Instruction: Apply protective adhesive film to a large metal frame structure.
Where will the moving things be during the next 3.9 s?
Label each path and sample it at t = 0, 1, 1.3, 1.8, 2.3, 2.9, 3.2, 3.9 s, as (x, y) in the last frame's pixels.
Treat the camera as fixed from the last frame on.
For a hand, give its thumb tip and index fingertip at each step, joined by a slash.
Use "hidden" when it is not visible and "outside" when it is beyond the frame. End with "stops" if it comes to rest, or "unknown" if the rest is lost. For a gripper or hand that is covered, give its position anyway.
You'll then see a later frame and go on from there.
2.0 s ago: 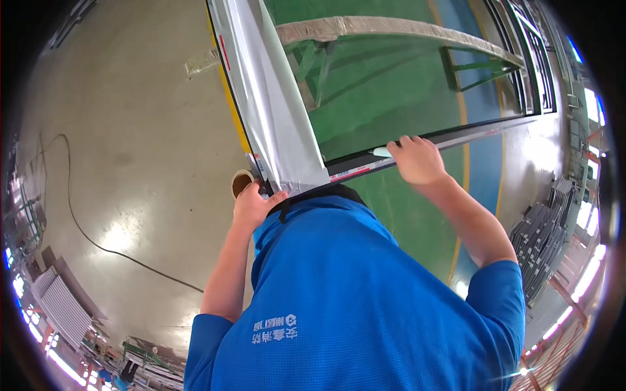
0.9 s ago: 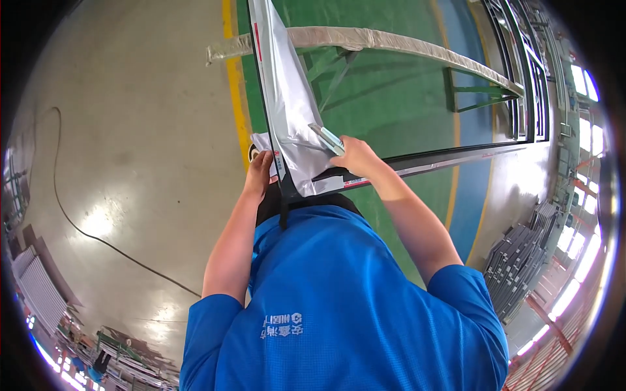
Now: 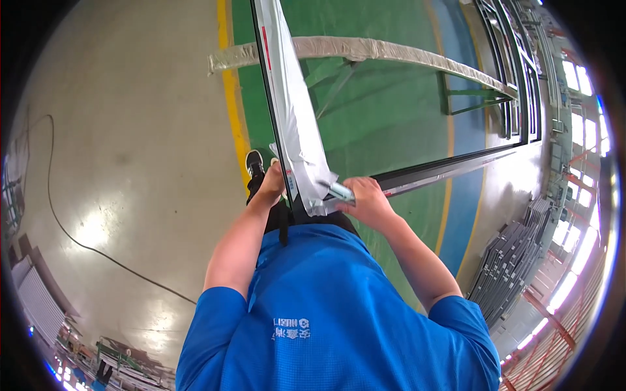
small roll of grey protective film: (277, 156) (356, 137) (336, 148) (304, 151) (264, 171) (268, 174) (270, 174) (259, 190)
light blue utility knife: (337, 191) (355, 221) (355, 219) (347, 215) (332, 205) (310, 144) (306, 111) outside
left hand: (290, 164)/(298, 165) (330, 164)/(338, 154) (309, 172)/(325, 168) (291, 183)/(295, 180) (288, 180)/(289, 184) (299, 190)/(293, 183) (301, 191)/(294, 185) (295, 202)/(276, 206)
right hand: (340, 208)/(345, 186) (360, 233)/(367, 216) (359, 232)/(367, 216) (353, 229)/(360, 211) (341, 218)/(345, 200) (301, 169)/(307, 164) (289, 130)/(292, 131) outside/(257, 4)

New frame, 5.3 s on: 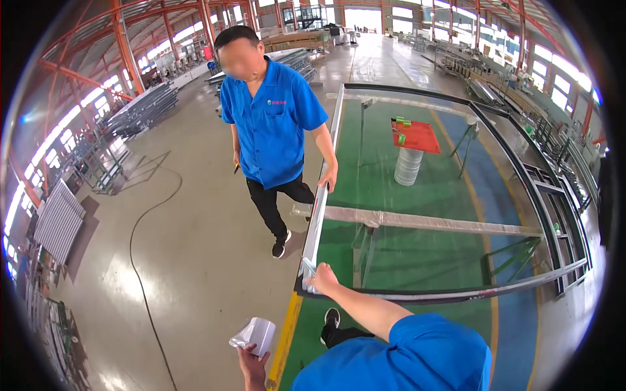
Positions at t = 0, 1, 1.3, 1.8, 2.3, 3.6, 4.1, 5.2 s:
small roll of grey protective film: (254, 336) (354, 310) (368, 301) (360, 313) (357, 322) (469, 350) (513, 330) (536, 335)
light blue utility knife: (309, 267) (374, 290) (394, 277) (393, 284) (386, 293) (478, 333) (520, 319) (554, 340)
left hand: (239, 348)/(253, 346) (346, 344)/(359, 332) (381, 330)/(367, 330) (368, 337)/(357, 333) (361, 346)/(354, 341) (468, 363)/(462, 364) (513, 344)/(505, 347) (526, 361)/(522, 350)
right hand: (306, 282)/(320, 270) (376, 306)/(372, 298) (393, 292)/(390, 292) (395, 292)/(382, 294) (386, 301)/(374, 302) (484, 343)/(474, 335) (526, 325)/(516, 321) (556, 339)/(553, 335)

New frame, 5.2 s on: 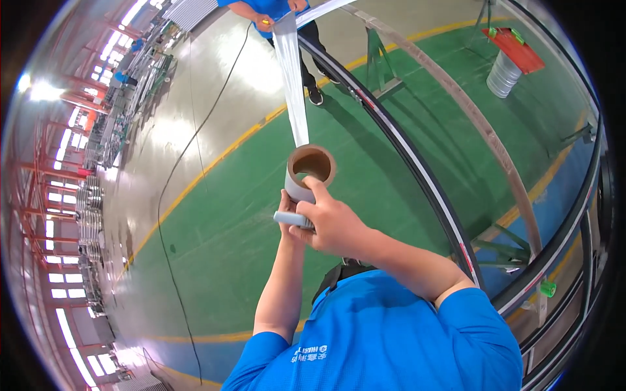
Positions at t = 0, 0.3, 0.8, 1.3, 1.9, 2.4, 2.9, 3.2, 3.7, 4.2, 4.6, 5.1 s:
small roll of grey protective film: (310, 172) (279, 185) (216, 182) (165, 157) (168, 97) (173, 68) (189, 49) (198, 31) (240, 3) outside outside outside
light blue utility knife: (292, 219) (265, 234) (253, 132) (229, 81) (210, 79) (201, 54) (200, 26) (201, 23) outside outside outside outside
left hand: (281, 191)/(300, 178) (268, 194)/(276, 192) (212, 176)/(220, 167) (178, 145)/(184, 139) (177, 79)/(173, 78) (168, 74)/(173, 70) (178, 52)/(183, 55) (195, 32)/(197, 34) (239, 4)/(241, 6) outside outside outside
right hand: (296, 230)/(306, 217) (273, 240)/(276, 227) (243, 149)/(248, 145) (222, 89)/(224, 84) (206, 86)/(209, 89) (194, 62)/(196, 62) (195, 33)/(196, 32) (198, 26)/(199, 24) outside outside outside outside

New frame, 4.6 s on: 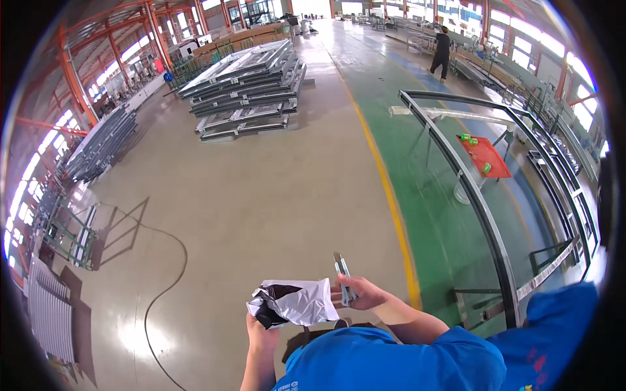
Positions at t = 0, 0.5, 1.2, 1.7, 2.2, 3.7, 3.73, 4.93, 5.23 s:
small roll of grey protective film: (289, 303) (307, 198) (323, 122) (320, 84) (320, 66) (326, 51) (326, 50) (320, 43) (317, 46)
light blue utility knife: (343, 277) (344, 166) (339, 117) (349, 81) (345, 62) (336, 49) (335, 48) (322, 41) (319, 42)
left hand: (271, 310)/(268, 293) (290, 195)/(291, 192) (310, 110)/(314, 111) (308, 79)/(314, 80) (314, 69)/(315, 68) (324, 49)/(323, 50) (323, 49)/(322, 50) (316, 41)/(315, 43) (307, 55)/(306, 58)
right hand: (338, 276)/(332, 286) (332, 176)/(332, 176) (332, 122)/(331, 123) (341, 84)/(343, 85) (337, 65)/(339, 65) (334, 50)/(334, 51) (333, 50)/(334, 50) (322, 43)/(322, 43) (319, 43)/(318, 44)

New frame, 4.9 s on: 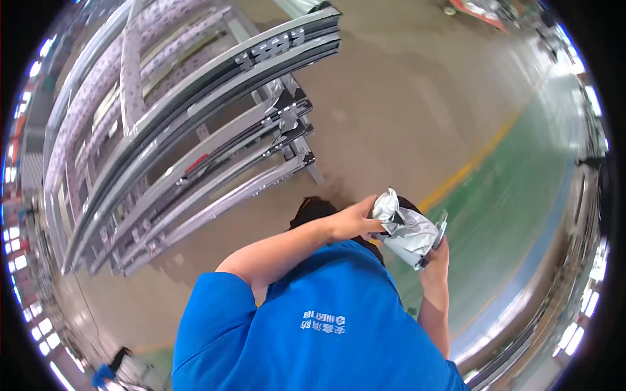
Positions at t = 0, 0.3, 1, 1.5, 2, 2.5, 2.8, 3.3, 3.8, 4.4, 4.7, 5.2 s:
small roll of grey protective film: (406, 233) (432, 170) (453, 108) (461, 69) (469, 62) (488, 86) (489, 57) (488, 16) (481, 2) outside outside outside
light blue utility knife: (439, 231) (465, 172) (482, 107) (482, 66) (486, 72) (493, 120) (495, 79) (497, 31) (487, 13) (477, 11) (473, 11) (467, 10)
left hand: (385, 223)/(390, 207) (327, 164)/(319, 157) (313, 154)/(294, 145) (371, 140)/(366, 147) (375, 94)/(372, 100) (382, 7)/(380, 11) (399, 20)/(397, 20) (429, 5)/(427, 8) outside outside stops
right hand: (422, 237)/(426, 228) (453, 179)/(459, 168) (474, 116)/(477, 108) (479, 72)/(478, 68) (483, 77)/(486, 78) (485, 111)/(489, 120) (490, 74)/(492, 82) (493, 28)/(495, 32) (485, 11)/(486, 14) (458, 3)/(459, 5) (463, 6)/(463, 8) (469, 12)/(470, 11)

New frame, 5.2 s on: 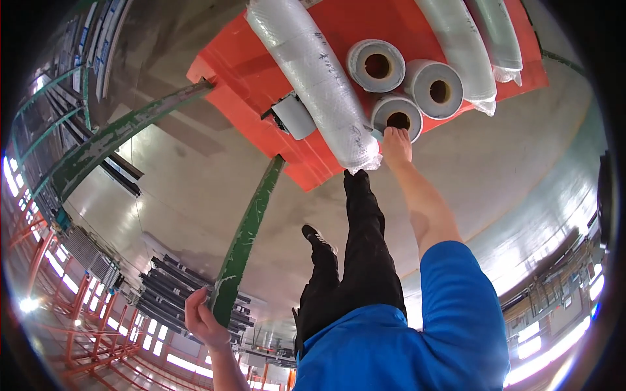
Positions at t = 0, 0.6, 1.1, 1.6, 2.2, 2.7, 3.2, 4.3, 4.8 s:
light blue utility knife: (375, 132) (451, 179) outside outside (257, 382) (268, 384) (276, 384) (288, 379) (284, 374)
bubble-wrapped full roll of film: (396, 118) (404, 183) (288, 384) (283, 381) (286, 382) (293, 383) (299, 383) (297, 381) (292, 376)
left hand: (197, 304)/(202, 292) (198, 284)/(189, 276) outside/(284, 380) (296, 386)/(288, 373) (302, 384)/(301, 375) (307, 385)/(306, 375) (312, 382)/(309, 374) (307, 381)/(304, 377) (299, 379)/(298, 376)
right hand: (383, 140)/(388, 131) (430, 198)/(437, 182) outside/(311, 377) (284, 390)/(280, 390) (268, 382)/(264, 380) (277, 385)/(272, 382) (285, 383)/(281, 382) (290, 380)/(289, 379) (284, 375)/(284, 375)

